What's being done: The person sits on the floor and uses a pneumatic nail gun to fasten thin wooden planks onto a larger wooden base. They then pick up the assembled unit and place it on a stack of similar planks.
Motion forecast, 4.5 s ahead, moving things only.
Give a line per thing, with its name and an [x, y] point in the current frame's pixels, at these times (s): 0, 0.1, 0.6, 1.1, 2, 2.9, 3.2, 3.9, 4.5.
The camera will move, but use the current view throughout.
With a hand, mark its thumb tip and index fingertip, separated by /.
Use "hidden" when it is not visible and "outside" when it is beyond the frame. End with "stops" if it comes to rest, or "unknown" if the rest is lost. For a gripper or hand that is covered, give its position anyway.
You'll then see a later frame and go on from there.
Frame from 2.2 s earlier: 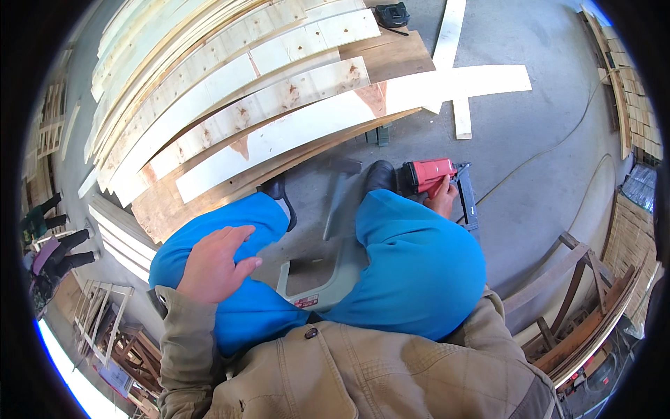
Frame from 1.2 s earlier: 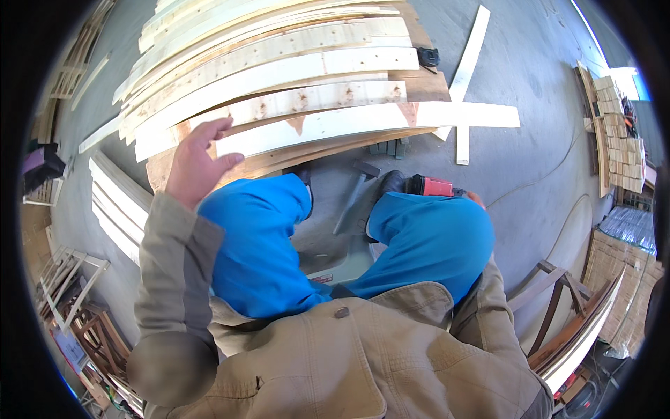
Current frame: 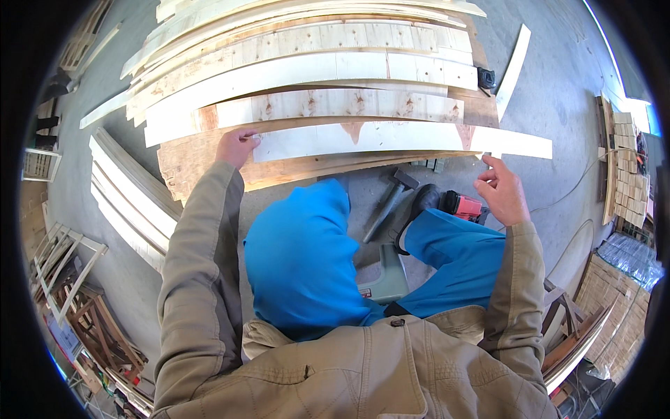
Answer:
thick curved bundle of nailed planks: [403, 136] [403, 136] [403, 136] [403, 136] [402, 134] [396, 125] [407, 138] [423, 163] [456, 177]
left hand: [257, 143]/[255, 132] [257, 141]/[256, 131] [259, 136]/[258, 135] [260, 134]/[258, 133] [247, 165]/[245, 134] [258, 243]/[287, 196] [400, 373]/[419, 405] [469, 388]/[517, 398] [492, 390]/[539, 404]
right hand: [478, 182]/[483, 159] [477, 184]/[482, 160] [474, 186]/[478, 163] [472, 188]/[476, 163] [461, 181]/[469, 165] [483, 142]/[468, 143] [511, 165]/[500, 154] [516, 192]/[507, 160] [534, 206]/[518, 169]

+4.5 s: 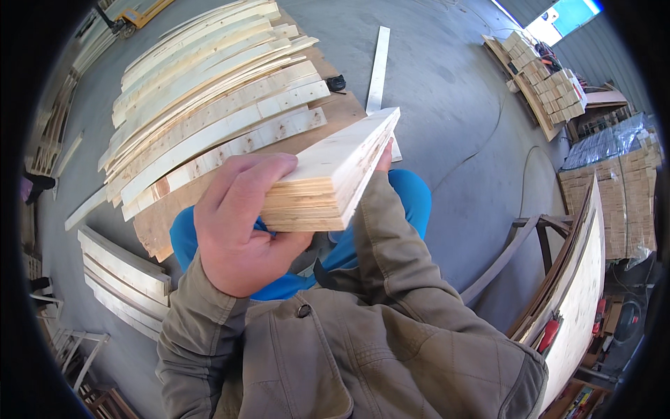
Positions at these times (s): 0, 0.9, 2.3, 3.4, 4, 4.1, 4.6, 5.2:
thick curved bundle of nailed planks: [343, 162] [332, 172] [127, 169] [123, 323] [127, 316] [121, 308] [111, 283] [122, 283]
left hand: [303, 211]/[292, 159] [249, 272]/[221, 234] [203, 317]/[171, 291] [201, 345]/[204, 347] [183, 334]/[188, 338] [172, 326]/[178, 333] [153, 297]/[159, 310] [166, 294]/[159, 312]
right hand: [395, 137]/[369, 122] [401, 126]/[379, 116] [121, 117]/[115, 93] [294, 122]/[296, 124] [326, 130]/[329, 132] [332, 130]/[335, 132] [338, 145]/[343, 144] [331, 163]/[339, 155]

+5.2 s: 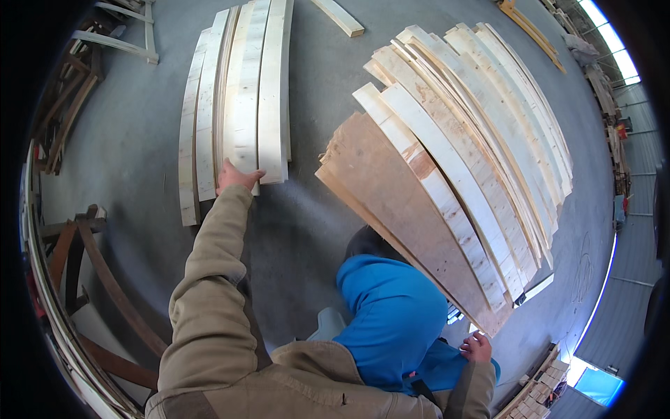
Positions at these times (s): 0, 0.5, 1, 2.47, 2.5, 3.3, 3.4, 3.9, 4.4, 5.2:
left hand: [257, 171]/[224, 162] [275, 217]/[250, 206] [298, 280]/[287, 270] [438, 337]/[445, 324] [438, 338]/[445, 324] [424, 341]/[425, 324] [426, 341]/[427, 324] [422, 339]/[426, 323] [426, 337]/[432, 322] [428, 334]/[433, 321]
right hand: [471, 337]/[473, 333] [464, 336]/[470, 329] [460, 336]/[466, 328] [447, 344]/[457, 334] [449, 345]/[458, 335] [468, 337]/[476, 325] [469, 338]/[476, 325] [469, 336]/[478, 322] stops

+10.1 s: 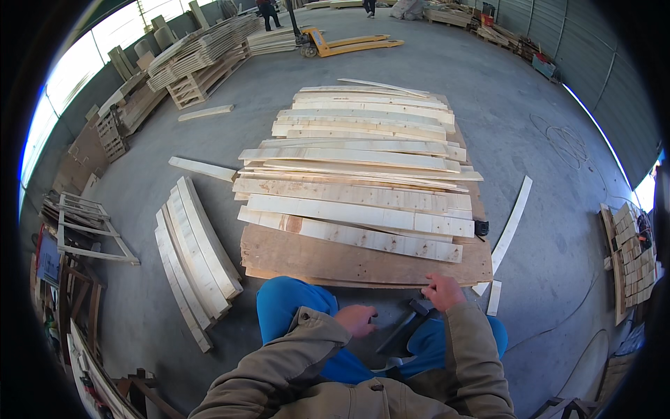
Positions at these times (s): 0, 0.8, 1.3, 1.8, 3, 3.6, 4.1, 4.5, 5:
left hand: [375, 329]/[373, 315] [373, 330]/[371, 316] [369, 331]/[368, 316] [370, 330]/[368, 316] [375, 331]/[376, 317] [370, 331]/[370, 316] [376, 331]/[376, 316] [383, 326]/[382, 311] [394, 295]/[395, 278]
right hand: [422, 291]/[427, 279] [421, 286]/[430, 286] [421, 291]/[423, 281] [421, 293]/[423, 282] [413, 320]/[405, 305] outside outside/[355, 414] [408, 340]/[411, 318] [423, 281]/[421, 252]

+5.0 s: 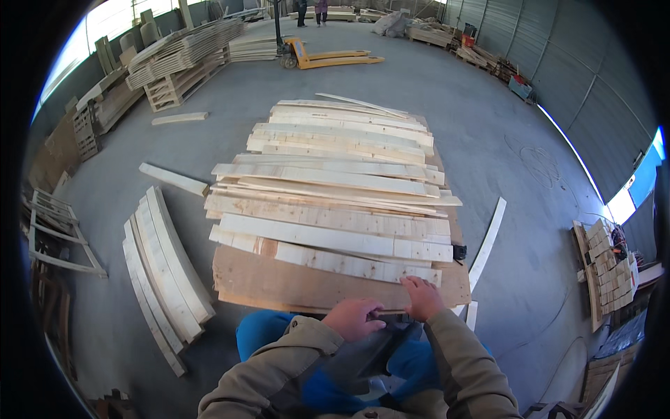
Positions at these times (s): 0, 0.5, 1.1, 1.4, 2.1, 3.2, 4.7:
thin knotty plank with brown patch: [322, 260] [316, 266] [319, 269] [324, 272] [318, 274] [338, 284] [338, 286]
left hand: [381, 326]/[380, 309] [386, 317]/[385, 301] [386, 319]/[386, 309] [386, 315]/[387, 311] [389, 318]/[391, 309] [387, 329]/[386, 315] [391, 336]/[390, 322]
right hand: [405, 307]/[403, 280] [397, 301]/[397, 278] [402, 290]/[401, 272] [407, 293]/[407, 280] [415, 307]/[400, 287] [407, 301]/[392, 288] [427, 294]/[417, 278]

